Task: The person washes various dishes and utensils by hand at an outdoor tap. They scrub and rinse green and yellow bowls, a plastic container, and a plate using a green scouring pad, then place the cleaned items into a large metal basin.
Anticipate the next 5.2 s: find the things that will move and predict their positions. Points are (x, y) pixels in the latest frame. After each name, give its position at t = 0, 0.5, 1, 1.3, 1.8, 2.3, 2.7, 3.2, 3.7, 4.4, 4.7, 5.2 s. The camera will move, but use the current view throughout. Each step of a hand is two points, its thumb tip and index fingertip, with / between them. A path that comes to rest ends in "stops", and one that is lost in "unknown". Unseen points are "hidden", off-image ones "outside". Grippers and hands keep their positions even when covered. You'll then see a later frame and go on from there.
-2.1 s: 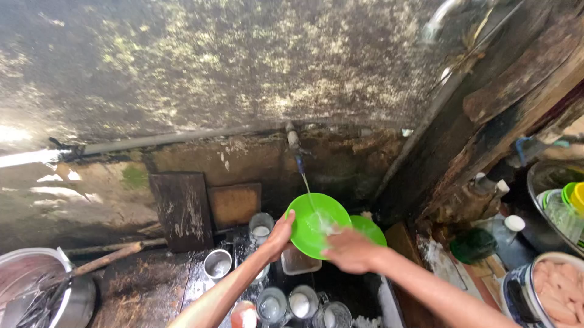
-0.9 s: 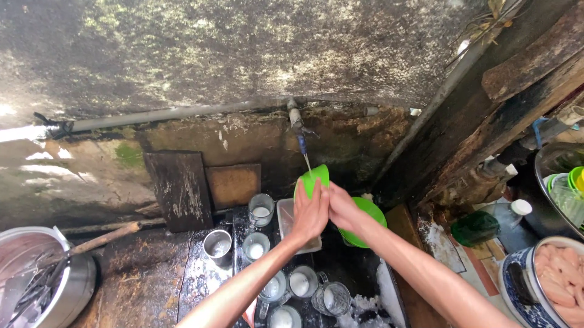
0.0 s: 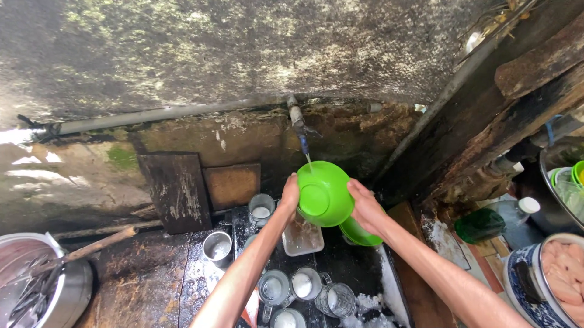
green plastic bowl: (324, 193) (320, 186) (313, 197) (335, 197) (328, 199) (323, 185) (349, 202) (530, 306) outside outside hidden hidden
left hand: (297, 173)/(302, 174) (298, 166)/(291, 169) (296, 179)/(295, 176) (313, 178)/(312, 174) (307, 180)/(305, 179) (338, 210)/(337, 188) (327, 235)/(340, 221) (457, 290)/(455, 295) outside outside (389, 272)/(385, 272) (329, 250)/(329, 247)
right hand: (345, 181)/(343, 176) (323, 213)/(309, 204) (313, 228)/(323, 210) (295, 225)/(301, 204) (294, 245)/(299, 212) (351, 186)/(346, 180) (376, 189)/(367, 187) outside/(526, 310) outside outside (412, 299)/(409, 284) (358, 253)/(361, 257)

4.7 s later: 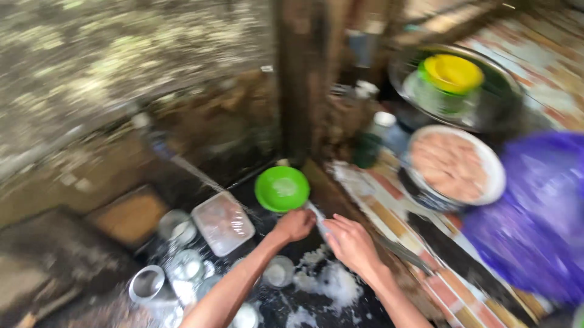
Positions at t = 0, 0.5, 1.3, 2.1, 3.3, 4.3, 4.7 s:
green plastic bowl: (282, 189) (281, 187) (235, 178) (208, 187) (226, 193) (201, 186) (216, 181)
left hand: (313, 220)/(312, 221) (257, 226)/(259, 223) (204, 180)/(214, 183) (180, 171)/(198, 178) (205, 163)/(217, 180) (177, 172)/(179, 175) (201, 174)/(201, 167)
right hand: (328, 235)/(323, 223) (287, 216)/(292, 218) (210, 206)/(214, 188) (240, 203)/(232, 201) (244, 171)/(243, 170) (227, 216)/(216, 209) (203, 232)/(205, 209)

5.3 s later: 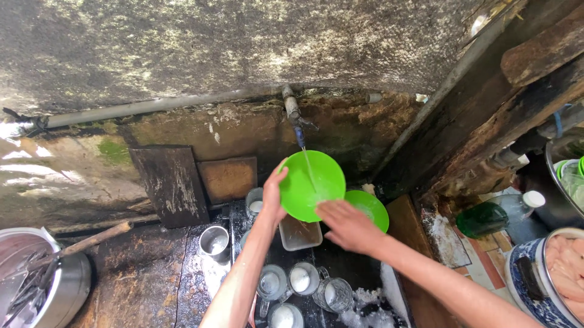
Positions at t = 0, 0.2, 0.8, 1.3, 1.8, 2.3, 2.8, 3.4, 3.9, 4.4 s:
green plastic bowl: (311, 186) (316, 187) (363, 209) outside outside outside hidden hidden hidden hidden
green plastic bowl: (368, 210) (368, 210) (368, 210) (368, 210) (368, 210) (368, 210) (368, 210) (361, 207) (330, 203) (337, 202)
left hand: (287, 168)/(288, 158) (297, 163)/(298, 157) (332, 228)/(337, 217) outside outside outside (311, 253)/(306, 247) (316, 227)/(306, 226) (311, 185)/(306, 185) (307, 188)/(308, 191)
right hand: (324, 236)/(314, 209) (337, 218)/(321, 208) (386, 204)/(381, 200) outside outside outside (374, 239)/(366, 233) (358, 232)/(352, 230) (330, 210)/(338, 195) (297, 217)/(307, 201)

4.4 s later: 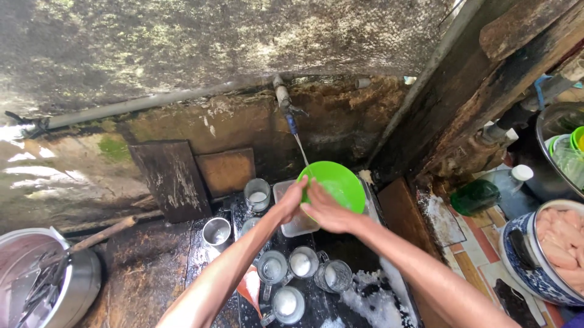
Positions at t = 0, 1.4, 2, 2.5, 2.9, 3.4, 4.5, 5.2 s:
green plastic bowl: (334, 189) (315, 173) (309, 182) (314, 170) (324, 155) (322, 168) outside outside
left hand: (305, 177)/(306, 181) (297, 154)/(293, 151) (288, 163)/(289, 156) (288, 147)/(296, 139) (295, 165)/(292, 156) (292, 156)/(296, 149) outside outside
right hand: (296, 204)/(305, 189) (320, 201)/(306, 194) (331, 215)/(319, 198) (313, 191)/(311, 183) (342, 153)/(339, 146) (349, 182)/(346, 176) outside outside

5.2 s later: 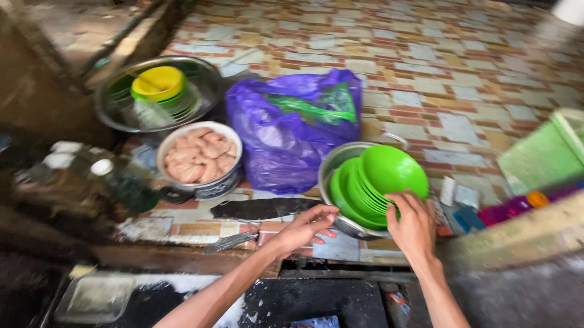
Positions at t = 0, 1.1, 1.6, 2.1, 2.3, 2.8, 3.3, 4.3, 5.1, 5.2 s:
left hand: (331, 217)/(338, 210) outside unknown

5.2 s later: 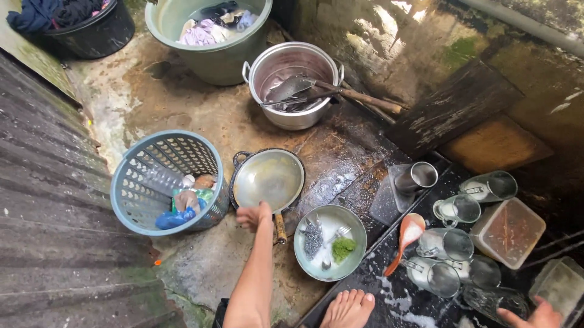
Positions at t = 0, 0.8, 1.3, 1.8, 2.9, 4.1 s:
patterned clear glass mug: (493, 302) (493, 302) (493, 302) (493, 302) outside outside
metal pan with wooden handle: (268, 181) (267, 188) (318, 153) (363, 164) (471, 169) (471, 169)
left hand: (265, 204)/(246, 210) (279, 209)/(284, 217) (310, 193)/(314, 203) (346, 189)/(351, 199) unknown
right hand: (498, 305)/(534, 296) (435, 296)/(430, 284) (414, 287)/(410, 277) (431, 311)/(426, 300) (552, 308)/(578, 284) outside

